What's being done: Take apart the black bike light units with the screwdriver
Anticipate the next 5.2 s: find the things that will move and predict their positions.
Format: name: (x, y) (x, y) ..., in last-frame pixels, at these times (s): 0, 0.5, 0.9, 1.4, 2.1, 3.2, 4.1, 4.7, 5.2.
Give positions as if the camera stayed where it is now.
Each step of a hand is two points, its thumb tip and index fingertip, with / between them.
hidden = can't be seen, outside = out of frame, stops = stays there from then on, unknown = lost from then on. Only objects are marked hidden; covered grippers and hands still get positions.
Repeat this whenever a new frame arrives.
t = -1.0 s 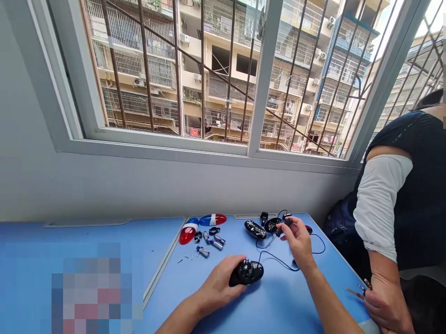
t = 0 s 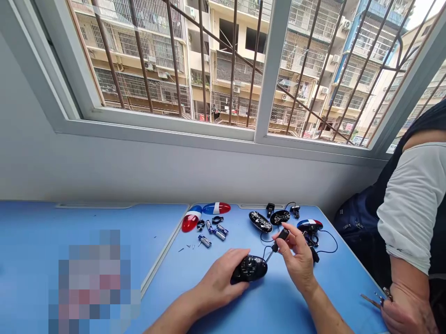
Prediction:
black-handled screwdriver: (278, 243) (277, 245) (276, 247) (277, 249) (276, 247) (266, 243) (259, 242) (256, 238) (254, 237)
black ring clamp: (252, 265) (252, 265) (253, 265) (253, 265) (253, 264) (251, 255) stops
left hand: (205, 281)/(217, 257) (205, 281)/(217, 258) (205, 280)/(217, 260) (206, 280)/(217, 263) (206, 282)/(217, 260) (208, 281)/(217, 262) (213, 273)/(220, 264) (215, 263)/(219, 267) (215, 261)/(219, 267)
right hand: (242, 237)/(244, 223) (239, 241)/(241, 226) (239, 243)/(240, 229) (239, 245)/(239, 231) (239, 244)/(239, 230) (229, 241)/(230, 227) (218, 244)/(218, 230) (216, 235)/(212, 221) (216, 237)/(212, 222)

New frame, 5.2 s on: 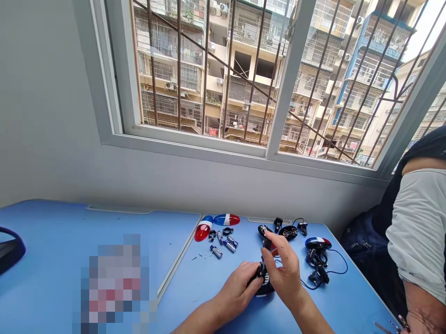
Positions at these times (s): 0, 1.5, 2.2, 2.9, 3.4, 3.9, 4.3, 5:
left hand: (226, 274)/(229, 281) (225, 295)/(230, 285) stops
right hand: (229, 248)/(226, 232) (231, 249)/(229, 234) (230, 248)/(228, 229) (231, 247)/(229, 227) (230, 246)/(229, 228) (228, 249)/(228, 233) (232, 250)/(231, 230) (235, 251)/(237, 229)

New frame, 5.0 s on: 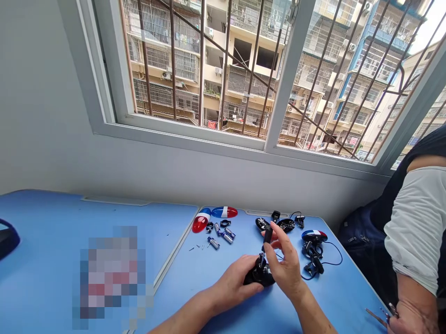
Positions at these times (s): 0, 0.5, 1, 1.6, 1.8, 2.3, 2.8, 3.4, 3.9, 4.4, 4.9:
black oval bike light unit: (259, 276) (260, 277) (262, 277) (263, 276) (264, 276) (261, 273) (259, 273) (261, 278) (256, 276) (255, 269) (252, 269)
black-handled screwdriver: (266, 241) (265, 245) (267, 245) (270, 244) (272, 244) (296, 238) (315, 287) (282, 270) hidden hidden hidden
black ring clamp: (261, 263) (261, 265) (262, 263) (262, 262) (262, 261) (257, 258) (255, 255) (259, 260) (258, 257) (260, 255) (261, 247)
left hand: (220, 284)/(228, 277) (222, 280)/(226, 276) (224, 269)/(227, 277) (223, 269)/(222, 280) (223, 268)/(224, 279) (220, 261)/(221, 269) (216, 256)/(220, 262) (218, 259)/(221, 266) (218, 262)/(224, 265) (218, 267)/(226, 260) (214, 253)/(218, 242)
right hand: (231, 243)/(233, 223) (226, 247)/(229, 229) (231, 246)/(232, 227) (231, 244)/(233, 228) (233, 245)/(235, 228) (254, 231)/(261, 227) (269, 276)/(275, 271) (249, 268)/(239, 271) (222, 254)/(215, 244) (224, 249)/(222, 247) (230, 237)/(228, 240)

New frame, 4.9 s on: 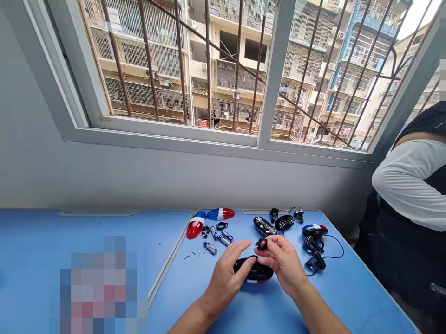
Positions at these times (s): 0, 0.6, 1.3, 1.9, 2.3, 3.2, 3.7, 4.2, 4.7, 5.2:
black ring clamp: (262, 245) (257, 252) (257, 256) (256, 252) (254, 251) (238, 251) (205, 262) (198, 263) (236, 219) (236, 223)
left hand: (213, 255)/(217, 242) (216, 253)/(222, 244) (214, 252)/(221, 246) (214, 250)/(219, 243) (214, 246)/(217, 242) (165, 223)/(168, 218) (138, 227)/(136, 222) (141, 229)/(140, 223) (152, 228)/(153, 223) (153, 228)/(156, 223)
right hand: (229, 238)/(228, 240) (225, 244)/(223, 249) (222, 250)/(216, 249) (221, 252)/(216, 250) (223, 251)/(221, 256) (203, 249)/(203, 255) (169, 268)/(170, 270) (167, 270)/(167, 273) (202, 223)/(204, 225) (200, 226)/(202, 223)

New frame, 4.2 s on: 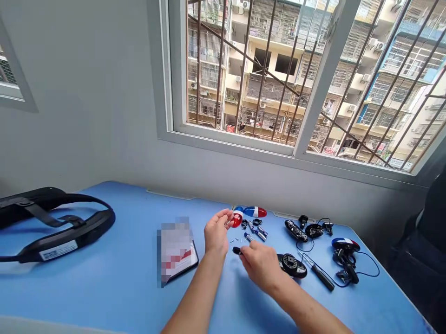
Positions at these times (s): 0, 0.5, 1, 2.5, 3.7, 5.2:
black ring clamp: (237, 250) (266, 222) (267, 227) stops
left hand: (190, 215)/(190, 210) (198, 216)/(199, 212) (200, 216)/(201, 212) (195, 216)/(195, 212) (198, 216)/(198, 212) (243, 275)/(251, 246)
right hand: (208, 253)/(207, 256) (233, 221)/(233, 223) (230, 223)/(232, 221) (202, 228)/(198, 231) unknown

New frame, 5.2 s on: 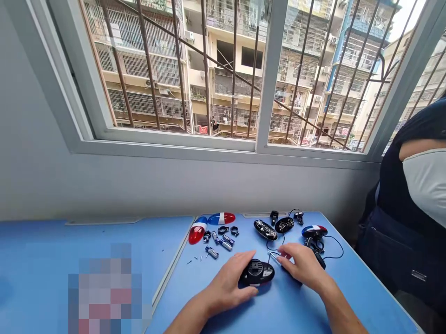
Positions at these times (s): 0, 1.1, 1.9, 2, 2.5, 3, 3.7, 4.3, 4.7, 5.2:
black-handled screwdriver: (282, 256) (300, 275) (274, 232) (273, 235) (271, 240) (270, 242) stops
left hand: (213, 286)/(221, 250) (210, 274)/(215, 250) (210, 286)/(219, 259) (211, 290)/(221, 260) (209, 289)/(219, 264) (210, 289)/(220, 268) (209, 288)/(221, 267) (209, 287)/(221, 268) (210, 286)/(220, 269) (210, 287)/(221, 263)
right hand: (242, 253)/(237, 252) (260, 272)/(259, 274) (238, 227)/(239, 222) (240, 229)/(240, 224) (236, 238)/(236, 230) (235, 239)/(235, 230) (233, 240)/(231, 231) (234, 239)/(234, 229) (235, 238)/(231, 228) (233, 241)/(230, 232)

